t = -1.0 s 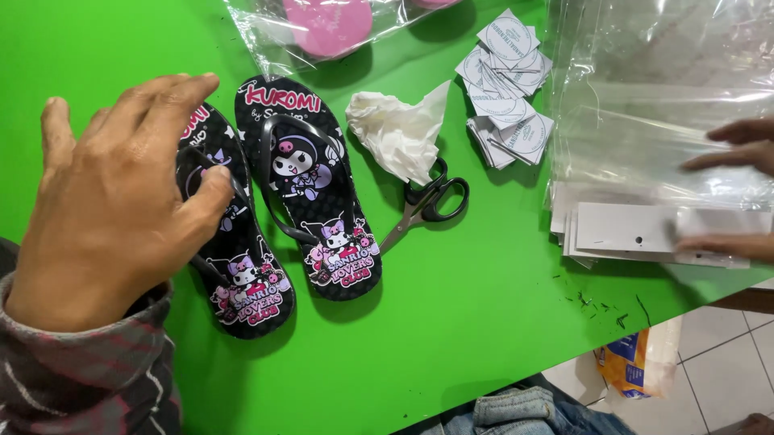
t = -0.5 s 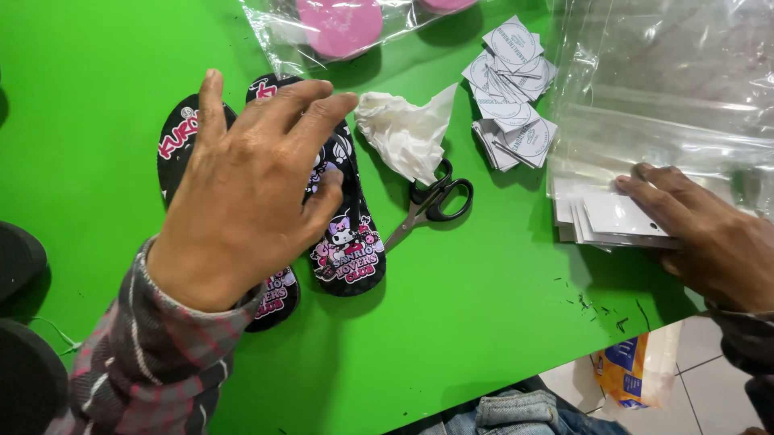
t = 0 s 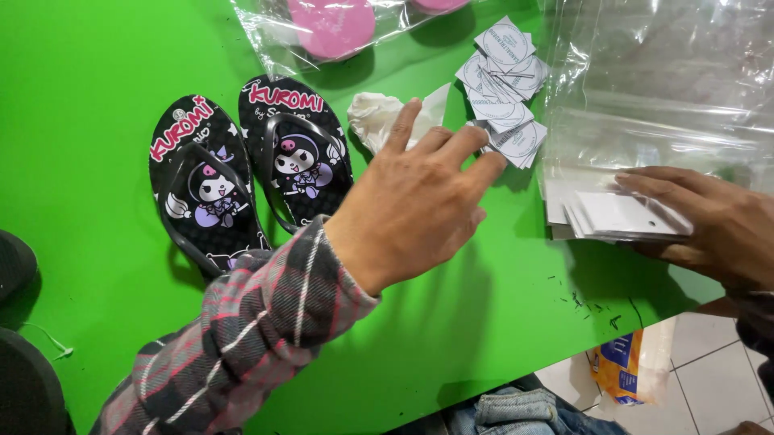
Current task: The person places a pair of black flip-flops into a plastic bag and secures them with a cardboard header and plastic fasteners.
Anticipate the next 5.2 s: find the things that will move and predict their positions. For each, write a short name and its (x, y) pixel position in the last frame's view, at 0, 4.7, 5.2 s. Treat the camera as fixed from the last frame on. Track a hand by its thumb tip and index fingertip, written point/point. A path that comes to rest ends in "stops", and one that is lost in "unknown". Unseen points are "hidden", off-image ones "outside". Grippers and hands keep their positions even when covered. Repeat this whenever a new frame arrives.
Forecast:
clear packet of string pins with red print: hidden (736, 155) (678, 164)
left hand: (475, 213)/(494, 163) (574, 205)/(590, 185) (518, 242)/(534, 193)
right hand: (651, 246)/(624, 177) outside (726, 154)/(745, 169)

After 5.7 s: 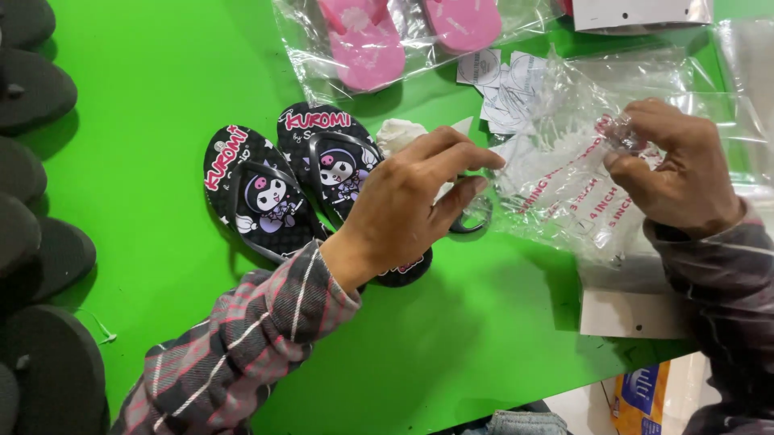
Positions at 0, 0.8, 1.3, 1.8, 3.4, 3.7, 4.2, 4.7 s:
black Kuromi flip-flop (left foot): (266, 208) (266, 208) (266, 208) (266, 208) (266, 208) (266, 208) (266, 208) (251, 230)
clear packet of string pins with red print: (580, 181) (565, 185) (638, 164) (577, 173) stops
thin white plastic loop fastener: hidden hidden (421, 126) (379, 122) (376, 146) (336, 186) (337, 187) (318, 189)
left hand: (484, 181)/(497, 163) (481, 180)/(464, 185) (374, 133)/(367, 137) (308, 133)/(304, 139) (311, 182)/(306, 187) (312, 197)/(317, 198) (287, 185)/(270, 199) (301, 191)/(287, 200)
right hand: (610, 146)/(624, 163) (589, 159)/(606, 174) (695, 123)/(702, 144) (612, 147)/(615, 50) (606, 111)/(602, 36) (358, 199)/(349, 175) (369, 167)/(385, 170) (337, 184)/(338, 183)

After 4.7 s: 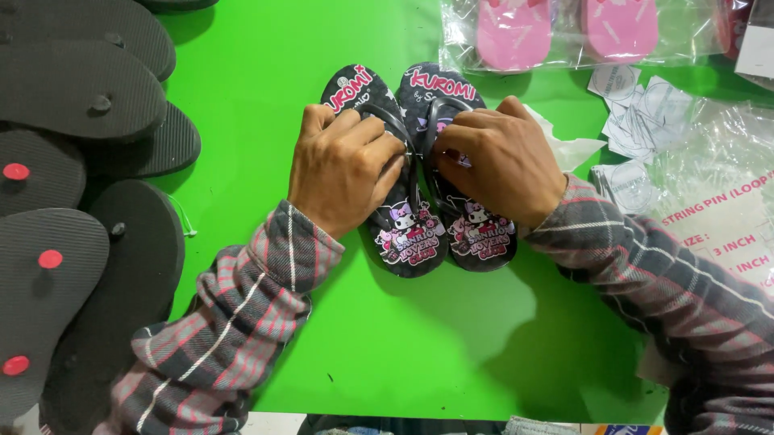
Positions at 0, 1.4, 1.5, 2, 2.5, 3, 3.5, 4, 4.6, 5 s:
thin white plastic loop fastener: (421, 155) (448, 147) (447, 149) (443, 154) (444, 159) (445, 164) (445, 161) (437, 166) stops
left hand: (408, 151)/(392, 156) (433, 155)/(428, 157) (433, 155)/(427, 157) (435, 156)/(426, 160) (437, 159)/(431, 160) (438, 161)/(429, 164) (441, 169)/(437, 162) (436, 170)/(437, 170) stops
right hand: (438, 156)/(439, 155) (442, 162)/(451, 155) (439, 166)/(450, 159) (441, 168)/(449, 166) (448, 168)/(453, 169) (448, 174)/(448, 174) (452, 173)/(456, 172) (445, 175)/(446, 172) stops

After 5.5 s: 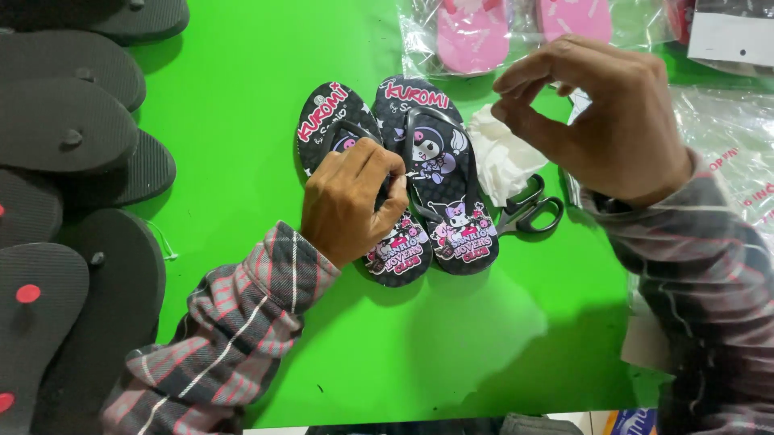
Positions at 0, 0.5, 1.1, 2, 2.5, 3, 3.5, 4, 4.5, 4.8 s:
black Kuromi flip-flop (left foot): (359, 184) (359, 184) (359, 184) (371, 185) (342, 204) (344, 202) (337, 204) stops
black Kuromi flip-flop (right foot): (437, 174) (437, 174) (437, 174) (437, 174) (408, 178) (406, 178) (404, 180) (403, 180) (412, 184) (412, 184)
crumpled white tissue: (502, 157) (532, 119) (569, 82) stops
thin white plastic loop fastener: (411, 175) (412, 172) (399, 189) (379, 214) stops
left hand: (400, 174)/(395, 179) (400, 173)/(396, 175) (412, 186)/(417, 156) (374, 147)/(371, 110) (334, 151)/(345, 145) (333, 171)/(349, 116) (390, 157)/(364, 129) (393, 154)/(367, 129) (424, 122)/(393, 82) (458, 100)/(427, 44)
right hand: (493, 106)/(501, 92) (547, 109)/(541, 74) (505, 168)/(469, 137) (494, 180)/(481, 129) (437, 167)/(432, 159) (454, 173)/(447, 121) (418, 289)/(390, 236) (399, 297)/(373, 245) (446, 300)/(421, 245) (511, 278)/(491, 227)

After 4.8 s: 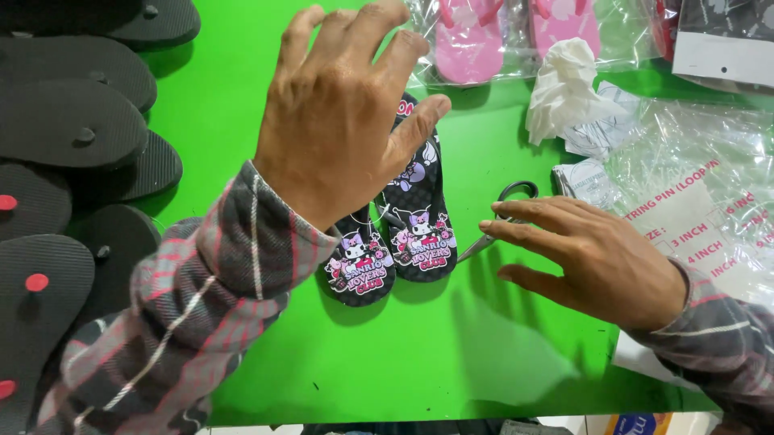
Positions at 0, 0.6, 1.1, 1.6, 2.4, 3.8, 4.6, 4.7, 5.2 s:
thin white plastic fastener piece: (166, 238) (166, 238) (166, 238) (165, 246) (267, 326) (479, 295) hidden hidden hidden
left hand: (448, 104)/(417, 50) (118, 147)/(78, 101) (153, 250)/(117, 191) (275, 293)/(223, 240) (354, 434)/(335, 343) (456, 310)/(476, 292) (375, 251)/(368, 226) (375, 225)/(367, 202) (320, 177)/(312, 157)
right hand: (501, 278)/(481, 227) (493, 282)/(471, 247) (488, 271)/(472, 242) (488, 270)/(472, 242) (488, 275)/(473, 244) (485, 302)/(485, 301) (703, 149)/(699, 148) (709, 140)/(710, 126) (557, 181)/(549, 157)

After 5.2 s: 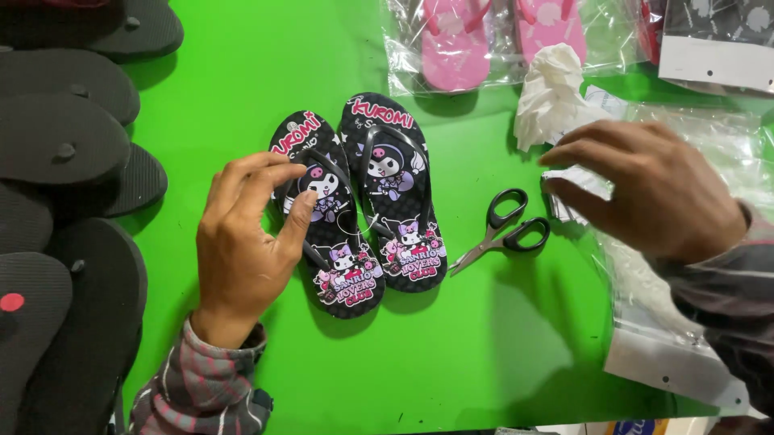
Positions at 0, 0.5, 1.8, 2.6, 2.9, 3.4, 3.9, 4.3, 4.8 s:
black Kuromi flip-flop (left foot): (324, 214) (324, 214) (313, 201) (314, 201) (312, 201) (311, 203) (312, 203) (314, 202) (318, 198)
left hand: (310, 190)/(302, 170) (376, 232)/(346, 197) (381, 214)/(359, 157) (378, 210)/(362, 166) (378, 208)/(362, 164) (377, 208)/(357, 166) stops
right hand: (551, 189)/(543, 164) (432, 238)/(420, 195) (413, 215)/(422, 200) (415, 214)/(419, 197) (413, 215)/(418, 198) (414, 215)/(418, 199) (414, 212)/(420, 195) (414, 211)/(417, 194) (422, 204)/(422, 187)

